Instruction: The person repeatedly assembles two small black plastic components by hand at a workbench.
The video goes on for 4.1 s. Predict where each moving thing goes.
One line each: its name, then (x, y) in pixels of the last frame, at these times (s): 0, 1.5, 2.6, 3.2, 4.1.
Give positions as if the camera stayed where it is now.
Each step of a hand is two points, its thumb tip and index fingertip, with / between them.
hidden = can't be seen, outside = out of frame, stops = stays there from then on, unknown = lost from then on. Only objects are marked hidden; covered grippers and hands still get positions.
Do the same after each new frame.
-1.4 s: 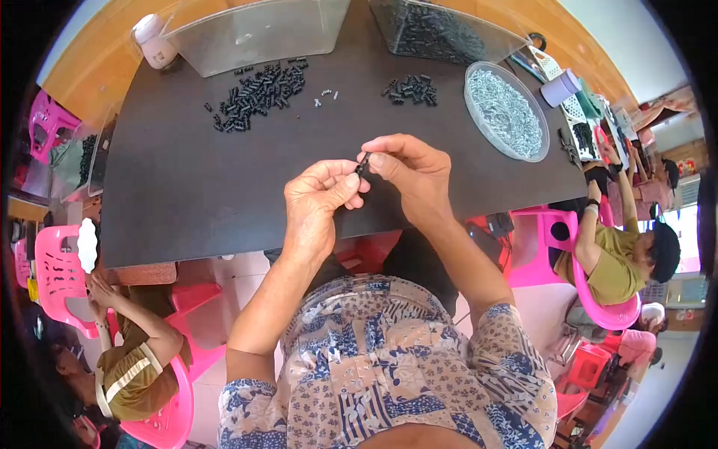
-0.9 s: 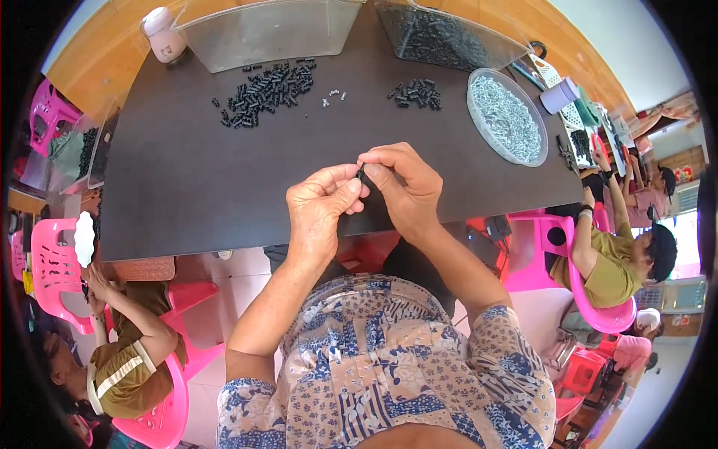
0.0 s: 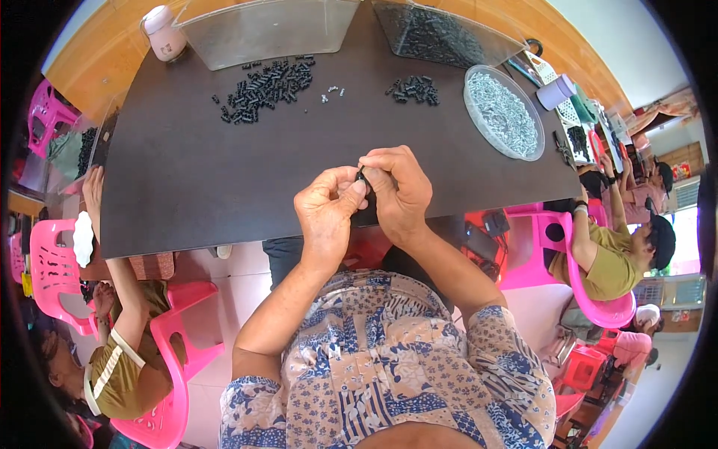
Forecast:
black plastic sleeve: (358, 178) (355, 190) (353, 191) (355, 201) hidden
black plastic connector: (361, 171) (360, 184) (357, 182) (354, 195) (457, 98)
left hand: (360, 183)/(360, 173) (359, 192)/(358, 184) (339, 189)/(356, 192) (344, 200)/(355, 197) unknown
right hand: (369, 168)/(370, 162) (367, 186)/(367, 180) (359, 198)/(365, 176) (353, 206)/(361, 194) (456, 110)/(459, 91)

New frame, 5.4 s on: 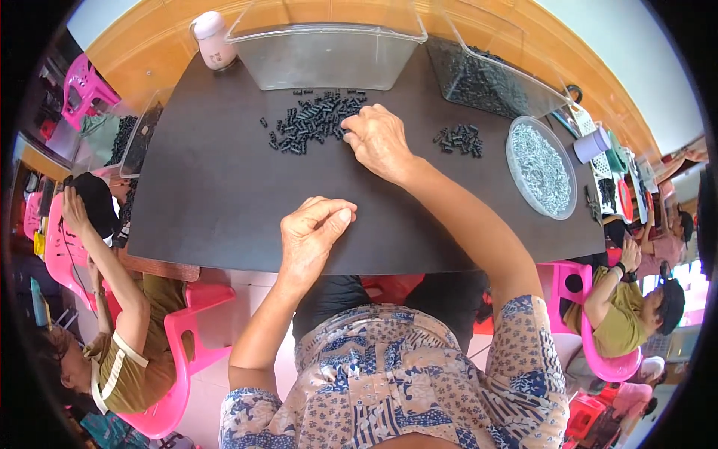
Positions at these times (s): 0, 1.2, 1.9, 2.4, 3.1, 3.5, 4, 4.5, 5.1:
black plastic sleeve: (343, 131) (421, 168) (373, 187) (368, 194) (372, 205) (378, 207) (386, 209) (394, 210) (395, 212)
small silver screw: hidden hidden (394, 136) (382, 131) (385, 192) (384, 211) hidden hidden hidden
left hand: (350, 215)/(353, 209) (388, 211)/(386, 194) (373, 191)/(370, 183) (369, 199)/(367, 191) (372, 211)/(372, 199) unknown
right hand: (350, 135)/(348, 128) (427, 175)/(433, 169) (382, 209)/(384, 197) (391, 132)/(400, 131) (391, 189)/(387, 181) (391, 209)/(389, 202) (400, 229)/(394, 216) (449, 146)/(445, 137) (439, 136)/(437, 133)

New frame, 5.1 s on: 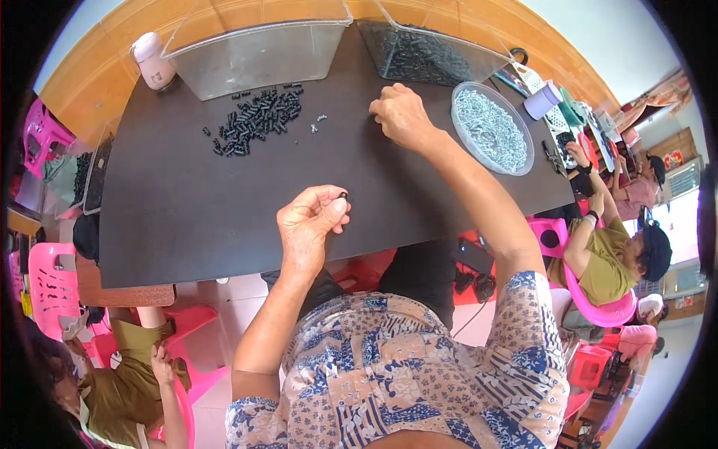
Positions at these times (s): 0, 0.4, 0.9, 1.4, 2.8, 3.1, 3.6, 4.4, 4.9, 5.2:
black plastic sleeve: (343, 195) (342, 195) (340, 196) (345, 207) (350, 205) (348, 205) (349, 214) (347, 217) (420, 110) hidden
black plastic connector: (376, 117) (368, 140) (354, 179) (350, 201) (354, 201) (348, 198) (350, 204) (347, 211) (420, 103) hidden
right hand: (380, 115)/(377, 113) (361, 115)/(363, 112) (360, 181)/(352, 175) (361, 198)/(358, 193) (364, 209)/(355, 194) (352, 225)/(355, 194) (357, 218)/(356, 197) (346, 226)/(351, 206) (418, 113)/(422, 94) (460, 27)/(466, 15)

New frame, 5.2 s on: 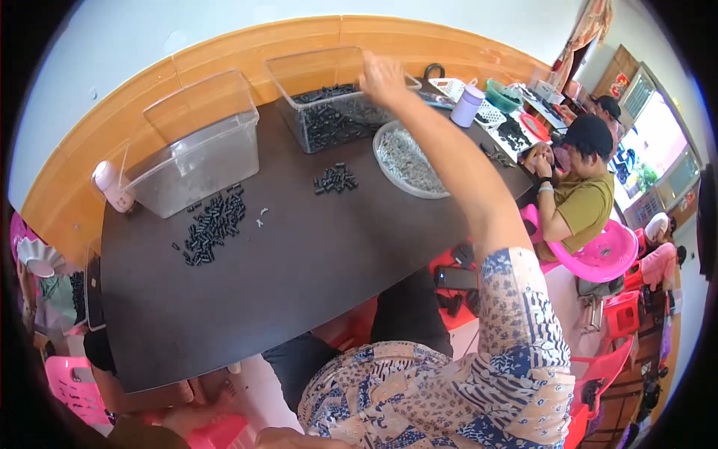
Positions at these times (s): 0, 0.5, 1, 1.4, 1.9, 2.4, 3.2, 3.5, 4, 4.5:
small silver screw: hidden hidden hidden (267, 207) (266, 210) (268, 226) (248, 226) (253, 228) (290, 239) (344, 230)
left hand: outside outside outside (272, 345)/(311, 331) (256, 272)/(254, 262) (264, 232)/(262, 227) (243, 227)/(247, 236) (247, 229)/(250, 236) (280, 236)/(282, 246) (304, 183)/(312, 171)
right hand: (362, 76)/(364, 61) (346, 150)/(343, 150) (331, 168)/(329, 165) (285, 199)/(283, 197) (272, 209)/(273, 207) (276, 229)/(275, 228) (268, 204)/(264, 199) (266, 220)/(265, 216) (297, 241)/(296, 239) (348, 231)/(349, 228)

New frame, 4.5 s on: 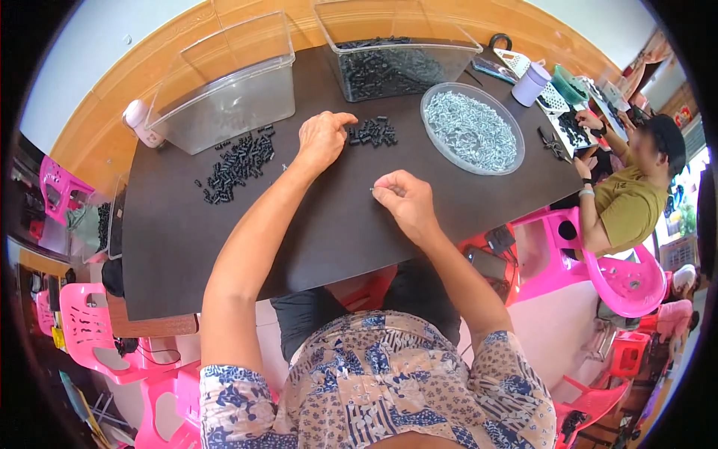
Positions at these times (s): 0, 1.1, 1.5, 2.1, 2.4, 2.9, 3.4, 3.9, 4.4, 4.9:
small silver screw: (372, 189) (350, 197) (321, 226) hidden hidden hidden hidden hidden hidden hidden
black plastic connector: hidden (323, 204) (320, 225) (309, 234) (296, 231) (289, 231) (287, 236) (293, 237) (286, 237) (299, 236)
left hand: (340, 132)/(350, 121) (326, 211)/(326, 200) (319, 232)/(318, 222) (312, 235)/(312, 227) (296, 236)/(295, 227) (290, 237)/(289, 229) (288, 242)/(286, 232) (293, 244)/(290, 234) (288, 243)/(285, 234) (302, 245)/(299, 233)
right hand: (377, 191)/(378, 187) (358, 202)/(358, 195) (333, 221)/(330, 215) (325, 235)/(310, 227) (312, 230)/(298, 219) (283, 147)/(288, 143) (309, 135)/(310, 132) (285, 130)/(280, 127) (289, 136)/(285, 134) (314, 217)/(309, 210)

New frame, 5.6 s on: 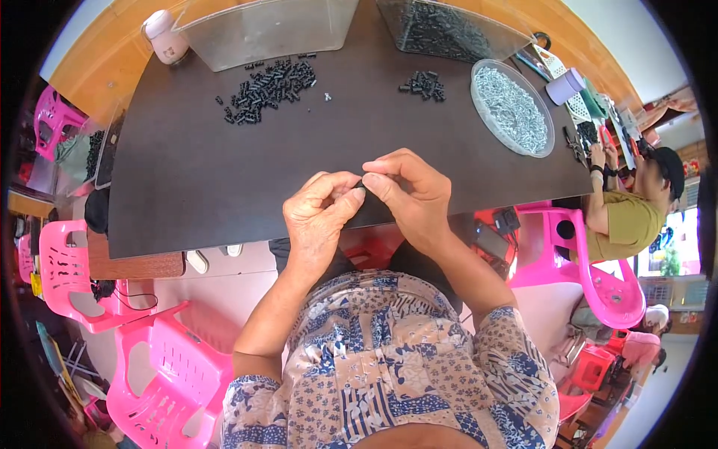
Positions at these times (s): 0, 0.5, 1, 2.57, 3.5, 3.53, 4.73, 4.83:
black plastic connector: (356, 187) (360, 193) (363, 199) (372, 199) (362, 190) (369, 175) hidden hidden
black plastic sleeve: (361, 182) (365, 189) (367, 194) (374, 190) (361, 183) (369, 168) hidden hidden
left hand: (359, 192)/(358, 182) (359, 199)/(357, 191) (362, 204)/(360, 195) (365, 198)/(372, 194) (356, 192)/(359, 191) (353, 186)/(355, 182) (330, 168)/(334, 162) (324, 167)/(327, 161)
right hand: (370, 179)/(371, 170) (376, 188)/(377, 179) (379, 191)/(379, 184) (377, 204)/(381, 179) (371, 189)/(374, 166) (376, 176)/(377, 151) (336, 94)/(339, 91) (331, 87)/(335, 85)

